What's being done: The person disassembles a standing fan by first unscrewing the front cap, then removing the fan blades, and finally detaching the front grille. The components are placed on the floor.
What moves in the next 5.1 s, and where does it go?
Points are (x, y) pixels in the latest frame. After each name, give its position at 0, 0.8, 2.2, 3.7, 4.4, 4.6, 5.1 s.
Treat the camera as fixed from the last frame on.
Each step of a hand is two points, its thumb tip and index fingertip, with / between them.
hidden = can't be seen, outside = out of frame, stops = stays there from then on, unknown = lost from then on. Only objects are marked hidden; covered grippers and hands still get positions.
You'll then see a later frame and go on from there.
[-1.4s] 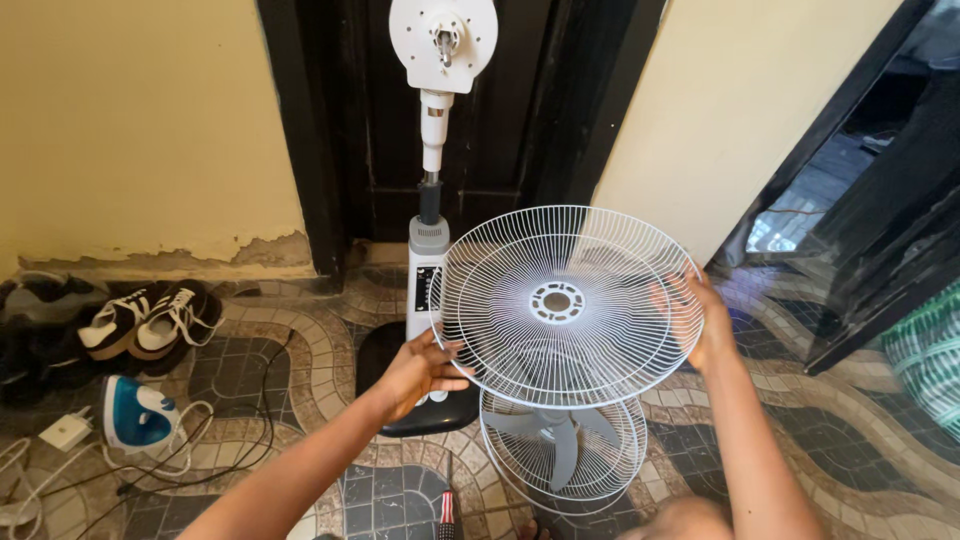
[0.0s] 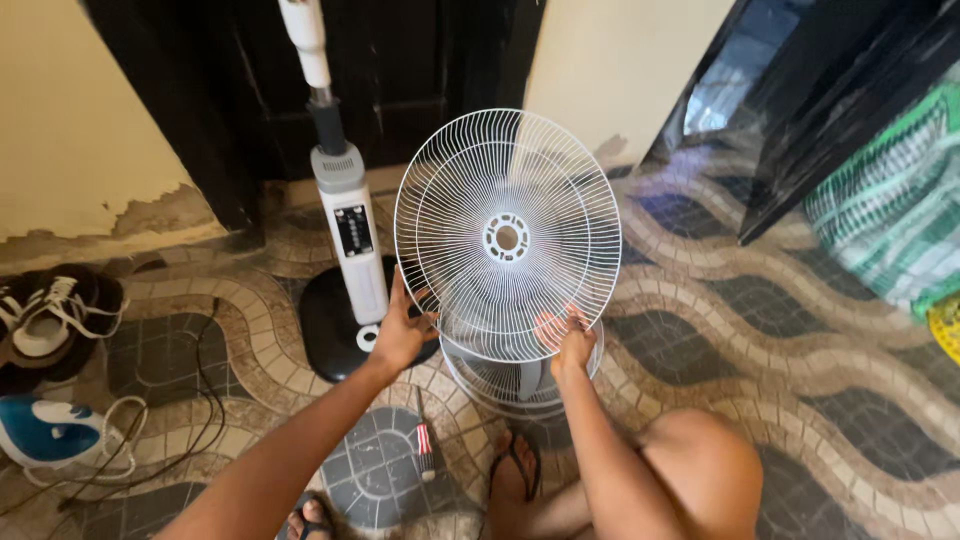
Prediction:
white wire fan grille with center hole: (507, 237) (524, 313) (263, 212) stops
left hand: (428, 321)/(395, 269) (433, 332)/(443, 312) (264, 45)/outside outside outside outside outside
right hand: (574, 314)/(567, 304) (566, 374)/(568, 367) (396, 48)/outside outside outside outside outside

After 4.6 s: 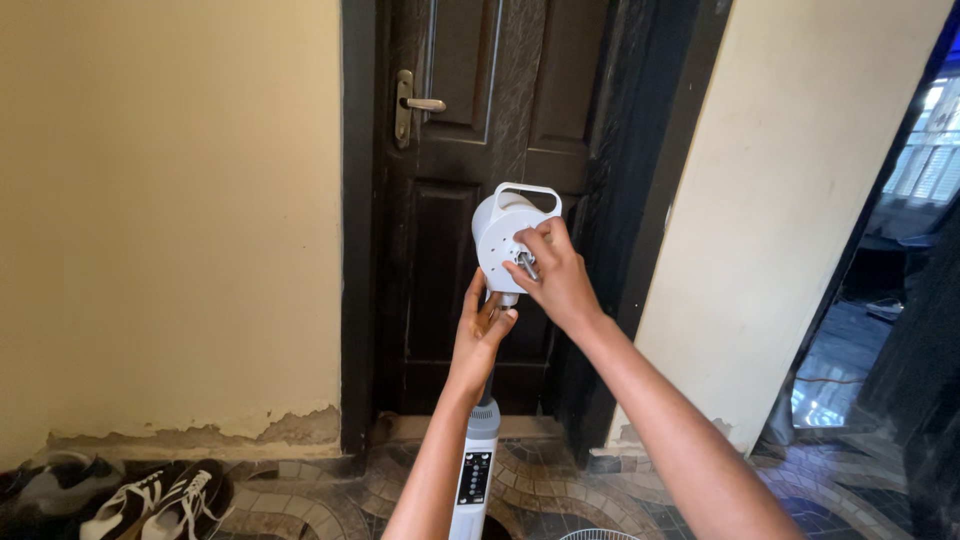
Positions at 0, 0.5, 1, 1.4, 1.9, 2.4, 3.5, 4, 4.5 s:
left hand: (513, 313)/(478, 271) (509, 313)/(476, 273) (493, 313)/(478, 272) (484, 304)/(479, 272) (474, 296)/(480, 273) (465, 301)/(479, 273) (458, 301)/(482, 279) (487, 307)/(475, 279) (502, 280)/(466, 225)
right hand: (505, 267)/(516, 240) (504, 266)/(525, 237) (518, 275)/(503, 249) (502, 266)/(514, 237) (517, 282)/(510, 246) (502, 268)/(507, 250) (512, 276)/(501, 257) (513, 280)/(509, 251) (504, 274)/(517, 244)

